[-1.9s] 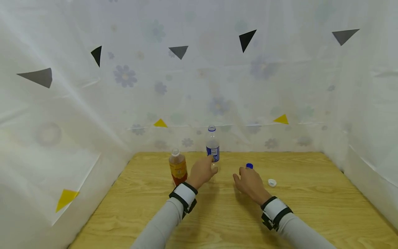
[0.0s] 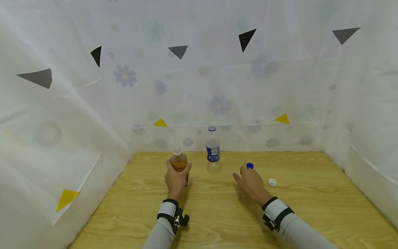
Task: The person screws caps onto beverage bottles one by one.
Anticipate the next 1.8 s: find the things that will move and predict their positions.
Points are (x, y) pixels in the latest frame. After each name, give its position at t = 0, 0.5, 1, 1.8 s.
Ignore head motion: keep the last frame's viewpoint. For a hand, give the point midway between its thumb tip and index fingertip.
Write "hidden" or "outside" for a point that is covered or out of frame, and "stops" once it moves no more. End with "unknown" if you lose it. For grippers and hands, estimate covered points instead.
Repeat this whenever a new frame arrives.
amber tea bottle with red and yellow label: (180, 168) (193, 161) (215, 169) (217, 171)
left hand: (183, 160) (199, 155) (220, 165) (223, 168)

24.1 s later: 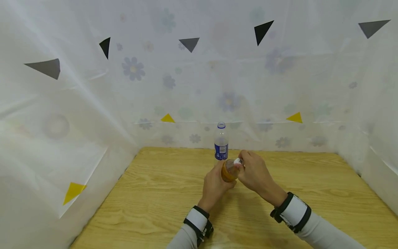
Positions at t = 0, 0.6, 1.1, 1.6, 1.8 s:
amber tea bottle with red and yellow label: (229, 173) (229, 173) (230, 173) (224, 163) (219, 152)
white bottle cap: (238, 162) (237, 162) (239, 162) (232, 152) (226, 140)
left hand: (233, 172) (233, 172) (233, 172) (228, 162) (224, 151)

